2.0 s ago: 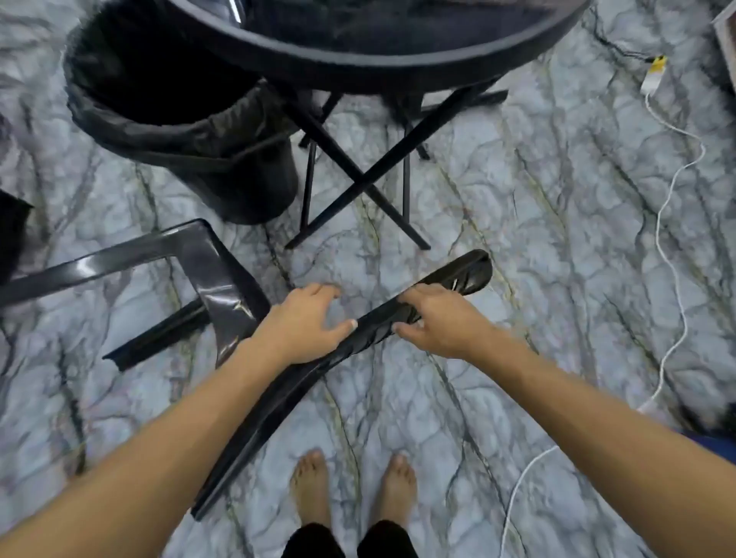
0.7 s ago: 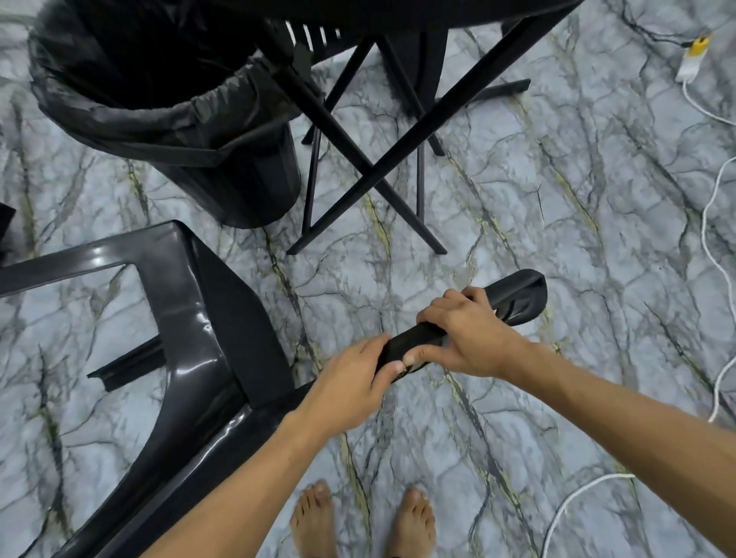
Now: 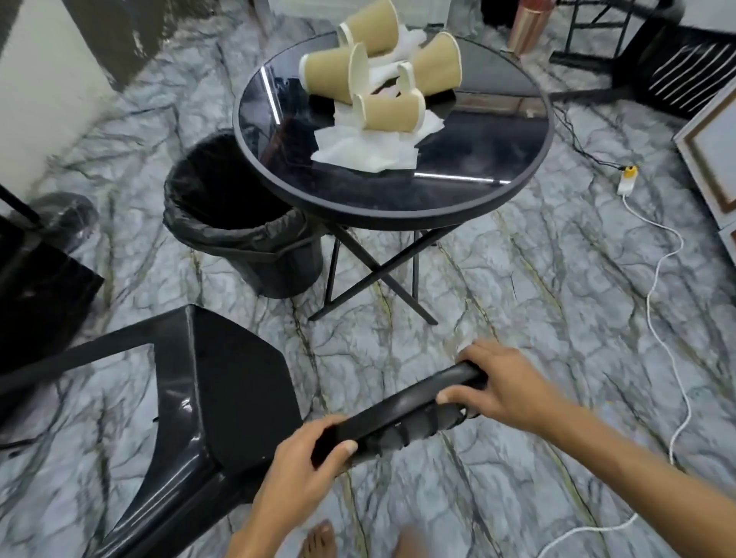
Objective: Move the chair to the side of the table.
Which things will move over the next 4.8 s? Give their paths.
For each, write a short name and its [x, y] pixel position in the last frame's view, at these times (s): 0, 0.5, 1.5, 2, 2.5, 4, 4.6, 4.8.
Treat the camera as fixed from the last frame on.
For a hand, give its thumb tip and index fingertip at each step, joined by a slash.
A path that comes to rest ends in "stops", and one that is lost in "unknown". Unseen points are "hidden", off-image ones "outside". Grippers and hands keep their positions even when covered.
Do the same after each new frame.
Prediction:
black plastic chair: [241, 414] [227, 387] [52, 494] [54, 517] outside [231, 431] [339, 387] [363, 368]
left hand: [354, 439]/[354, 421] [310, 391]/[314, 369] unknown
right hand: [437, 395]/[463, 377] [395, 322]/[433, 283] unknown

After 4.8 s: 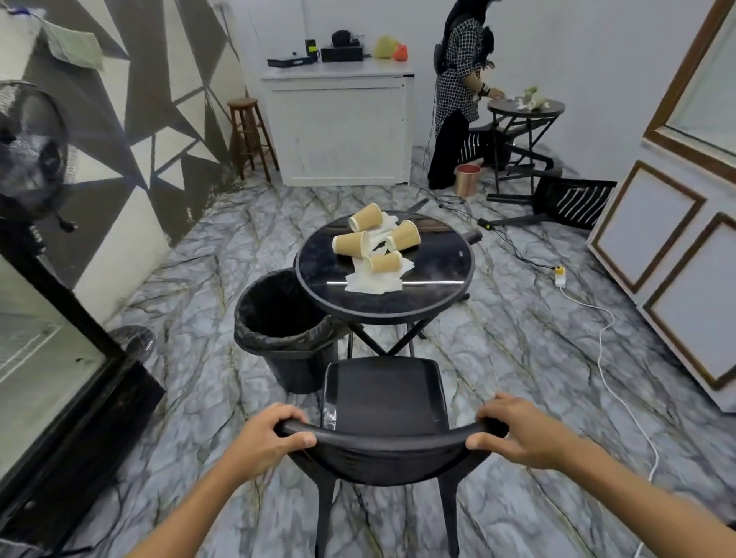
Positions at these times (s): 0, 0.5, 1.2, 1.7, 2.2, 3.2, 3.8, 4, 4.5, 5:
black plastic chair: [385, 423] [388, 426] [387, 338] stops
left hand: [314, 438]/[307, 425] [318, 436]/[310, 425] [461, 365]/[443, 352] [641, 255]/[587, 245] [637, 202]/[593, 205] [573, 125]/[543, 139] [526, 111]/[504, 123] [503, 103]/[484, 115] [471, 94]/[452, 107] [453, 83]/[433, 94]
right hand: [468, 438]/[488, 435] [471, 437]/[490, 431] [536, 373]/[538, 361] [678, 269]/[671, 258] [669, 201]/[662, 200] [584, 127]/[582, 130] [538, 111]/[534, 111] [514, 103]/[513, 105] [474, 96]/[471, 98] [452, 88]/[447, 88]

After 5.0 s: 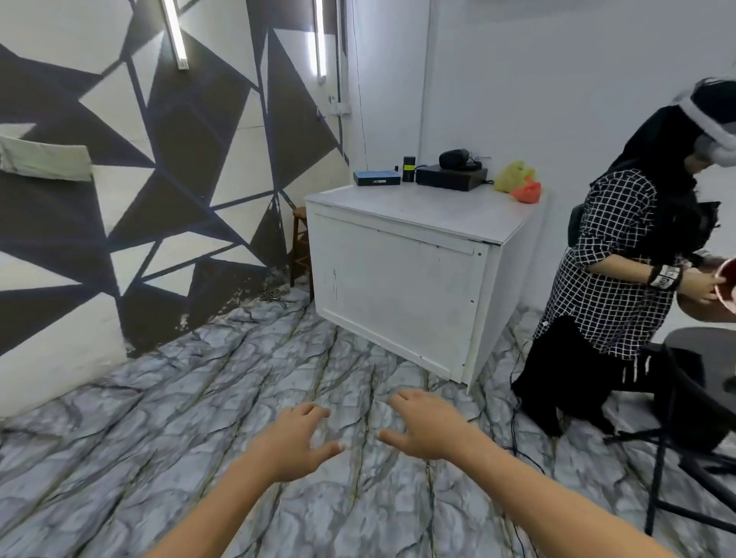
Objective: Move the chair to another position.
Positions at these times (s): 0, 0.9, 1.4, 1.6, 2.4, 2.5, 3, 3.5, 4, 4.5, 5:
black plastic chair: [145, 446] [145, 446] [145, 446] [145, 446] [145, 446] [145, 446] [145, 446] outside outside outside outside
left hand: [348, 442]/[331, 408] [272, 315]/[252, 321] [244, 305]/[214, 317] [225, 315]/[197, 326] [72, 366]/[29, 400] [55, 392]/[12, 425] [19, 494]/[7, 546] outside outside outside outside
right hand: [377, 430]/[391, 403] [286, 308]/[289, 300] [251, 296]/[245, 291] [234, 302]/[227, 300] [83, 369]/[70, 371] [65, 386]/[54, 387] [26, 486]/[21, 494] outside outside outside outside

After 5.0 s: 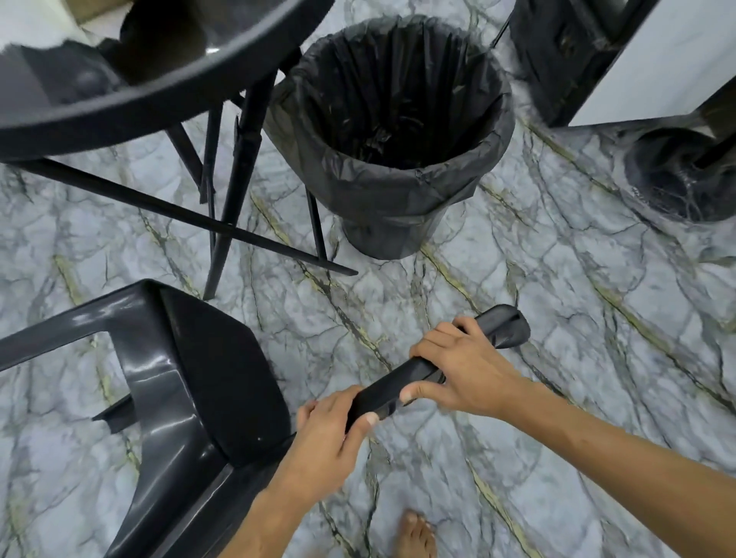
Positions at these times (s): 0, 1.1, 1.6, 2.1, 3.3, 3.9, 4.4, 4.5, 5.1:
left hand: [369, 410]/[369, 389] outside unknown

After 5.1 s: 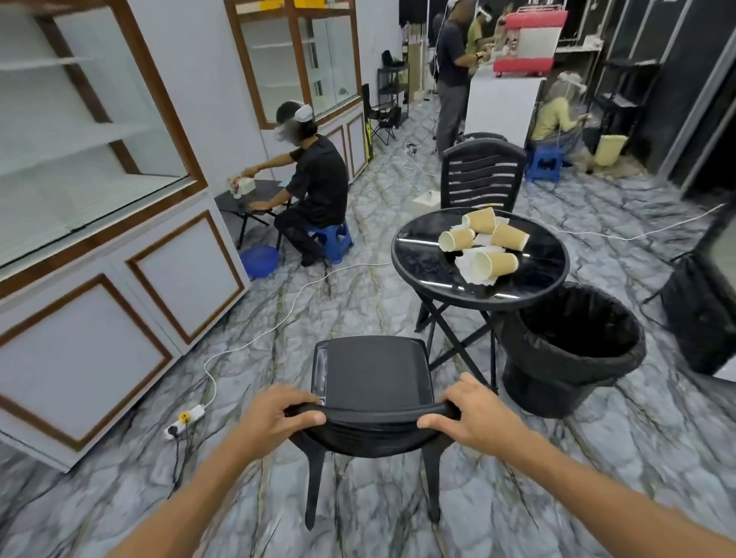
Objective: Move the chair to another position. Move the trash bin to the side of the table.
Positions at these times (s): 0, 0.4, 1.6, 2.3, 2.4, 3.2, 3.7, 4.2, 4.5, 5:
black plastic chair: [373, 403] [359, 398] [372, 416] [421, 422] [431, 415] [443, 406] [442, 407] [440, 371] stops
left hand: [321, 413]/[320, 411] [307, 378]/[311, 379] [308, 384]/[309, 380] [370, 410]/[362, 408] [386, 398]/[376, 396] [394, 377]/[384, 377] [410, 378]/[404, 368] [537, 358]/[526, 351] [664, 340]/[615, 318] [724, 282]/[672, 270]
right hand: [421, 421]/[457, 416] [392, 375]/[428, 376] [406, 380]/[431, 378] [502, 419]/[516, 420] [517, 412]/[529, 415] [522, 403]/[535, 405] [531, 400]/[537, 391] [681, 391]/[672, 372] outside outside

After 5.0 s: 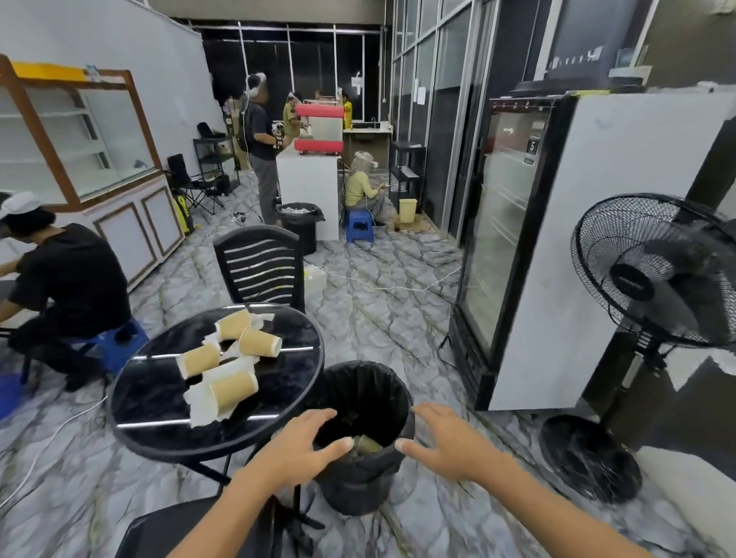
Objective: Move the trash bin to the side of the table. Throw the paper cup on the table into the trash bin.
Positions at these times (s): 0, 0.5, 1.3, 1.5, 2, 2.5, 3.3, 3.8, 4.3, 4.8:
brown paper cup: [232, 389] [232, 389] [232, 389] [232, 389] [232, 389] [234, 382] [255, 368] [330, 338] [356, 367] [353, 415]
brown paper cup: [260, 343] [260, 343] [260, 343] [260, 343] [260, 343] [259, 341] [280, 338] [355, 329] [368, 355] [362, 406]
left hand: [351, 436]/[336, 407] [350, 368]/[332, 360] [339, 341]/[317, 344] [313, 337]/[289, 347] [259, 350]/[232, 360] [256, 364]/[227, 367] [276, 350]/[249, 352] [352, 331]/[331, 324] [374, 359]/[355, 353] [371, 406]/[351, 399]
right hand: [397, 440]/[410, 403] [396, 356]/[402, 339] [374, 317]/[370, 311] [349, 317]/[346, 313] [299, 316]/[296, 315] [270, 336]/[266, 319] [284, 337]/[283, 316] [358, 327]/[357, 312] [372, 353]/[372, 336] [366, 405]/[366, 386]

